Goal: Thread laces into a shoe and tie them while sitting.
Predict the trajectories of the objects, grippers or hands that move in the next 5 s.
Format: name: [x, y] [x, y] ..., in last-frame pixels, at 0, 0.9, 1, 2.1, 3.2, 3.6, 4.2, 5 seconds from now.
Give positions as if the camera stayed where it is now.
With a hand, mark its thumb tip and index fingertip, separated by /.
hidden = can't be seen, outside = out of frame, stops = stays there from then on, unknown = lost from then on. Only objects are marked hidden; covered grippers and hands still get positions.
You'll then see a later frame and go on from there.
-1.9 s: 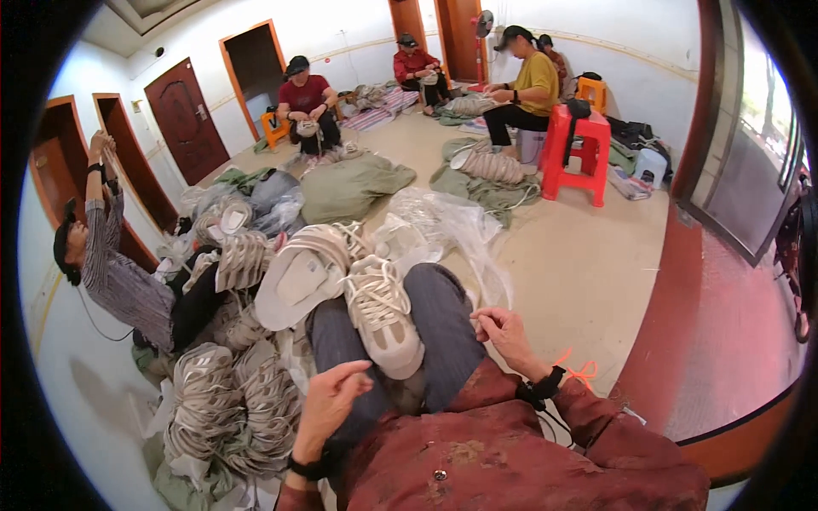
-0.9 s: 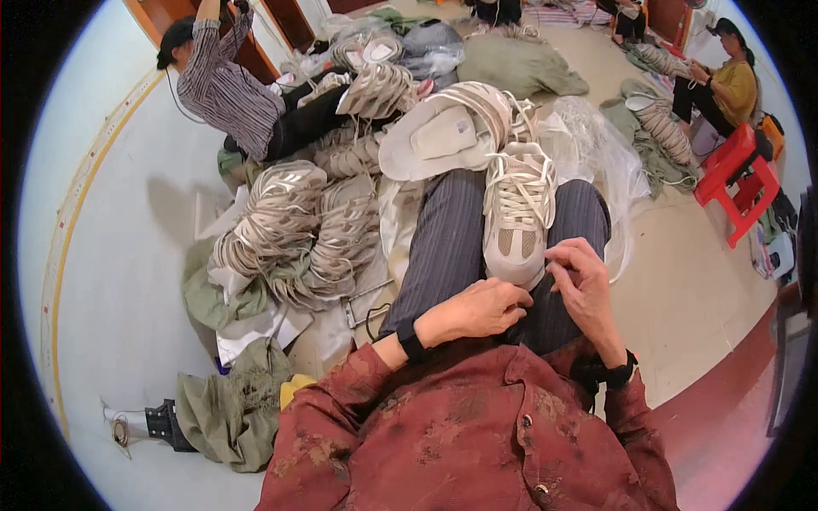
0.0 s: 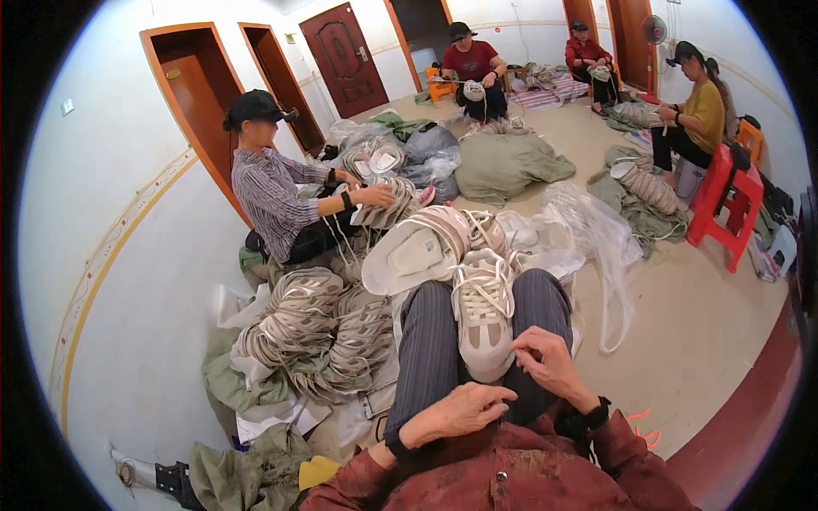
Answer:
left hand: [503, 405]/[514, 394] [447, 386]/[456, 385] [448, 388]/[458, 387] [452, 368]/[463, 370] [451, 364]/[462, 367] [452, 375]/[463, 376] [461, 364]/[474, 363] [449, 346]/[456, 342]
right hand: [519, 350]/[514, 350] [486, 342]/[476, 347] [488, 337]/[477, 342] [462, 360]/[450, 360] [462, 357]/[450, 359] [462, 365]/[451, 367] [493, 317]/[485, 314] [476, 366]/[461, 347]

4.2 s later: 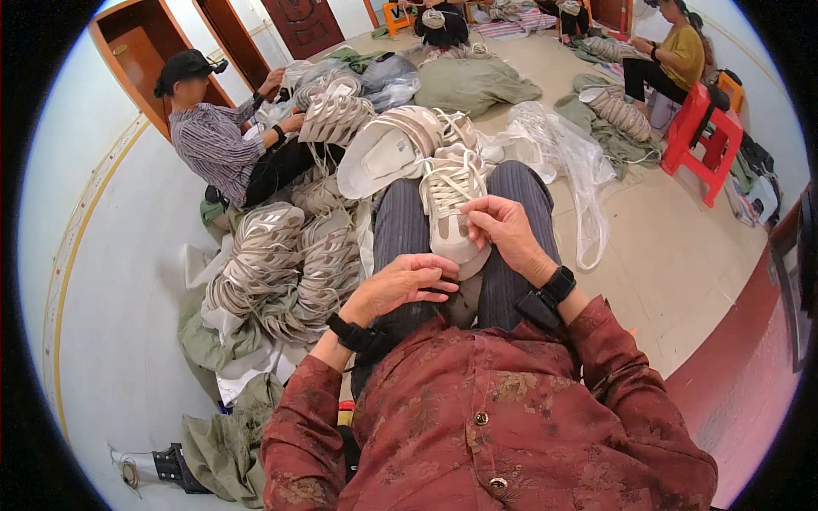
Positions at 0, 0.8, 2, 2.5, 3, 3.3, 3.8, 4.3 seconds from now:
left hand: [441, 269]/[456, 269] [425, 252]/[432, 248] [409, 227]/[421, 230] [430, 207]/[425, 207] stops
right hand: [471, 215]/[461, 212] [458, 272]/[440, 250] [472, 262]/[462, 259] [479, 184]/[479, 176] [476, 178]/[479, 183] [477, 184]/[481, 189] [484, 184]/[488, 189] [481, 185]/[482, 181]

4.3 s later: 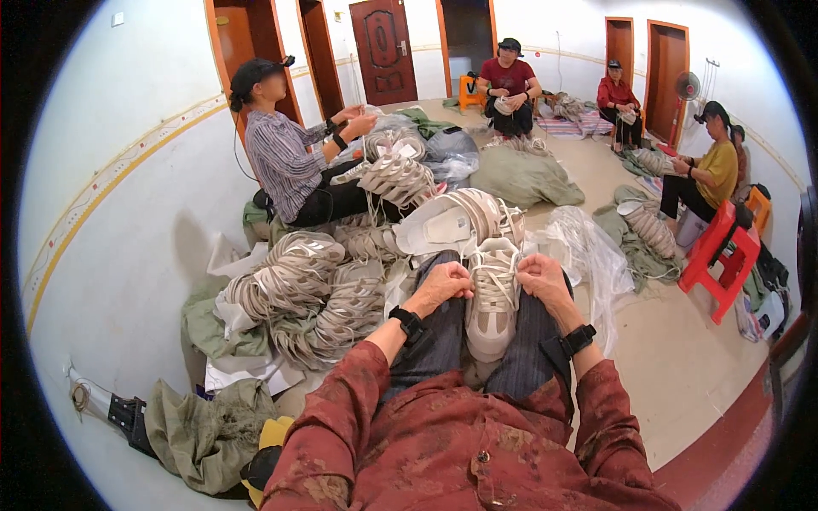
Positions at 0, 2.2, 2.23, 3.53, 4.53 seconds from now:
right hand: [519, 274]/[521, 271] [518, 292]/[519, 299] [519, 293]/[519, 300] [534, 267]/[529, 275] [551, 266]/[551, 281]

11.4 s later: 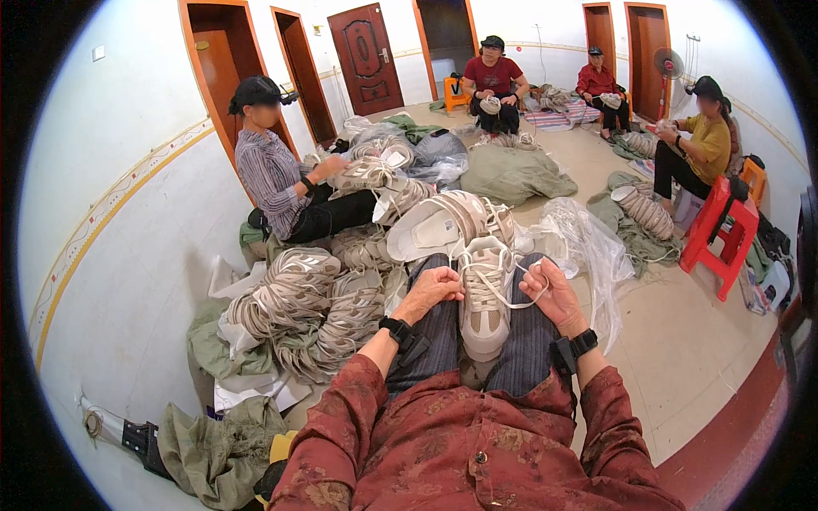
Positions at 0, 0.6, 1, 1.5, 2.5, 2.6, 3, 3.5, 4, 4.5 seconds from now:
right hand: [548, 258]/[544, 274] [548, 259]/[544, 274] [548, 259]/[545, 275] [549, 259]/[546, 275] [548, 259]/[544, 274] [548, 259]/[544, 274] [549, 258]/[545, 275] [548, 259]/[546, 277] [561, 265]/[558, 274] [583, 276]/[583, 274]

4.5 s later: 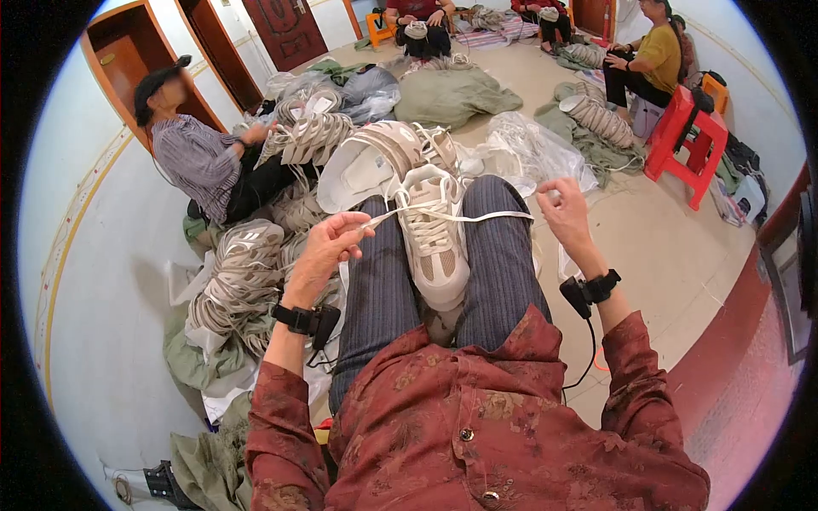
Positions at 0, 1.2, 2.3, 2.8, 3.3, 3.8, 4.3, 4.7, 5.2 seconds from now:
white shoelace: [435, 213] [430, 218] [420, 219] [432, 236] [418, 216] [424, 217] [427, 218] [429, 223] [466, 209]
left hand: [362, 229]/[369, 222] [405, 206]/[398, 223] [393, 210]/[391, 225] [410, 334]/[403, 347] [328, 215]/[335, 236] [370, 228]/[377, 222] [387, 233]/[395, 232] stops
right hand: [543, 194]/[543, 192] [454, 205]/[453, 206] [459, 206]/[457, 210] [455, 206]/[454, 210] [454, 209]/[452, 211] [452, 211]/[441, 204] [448, 209]/[443, 201] [441, 216]/[455, 217] [544, 192]/[564, 205]

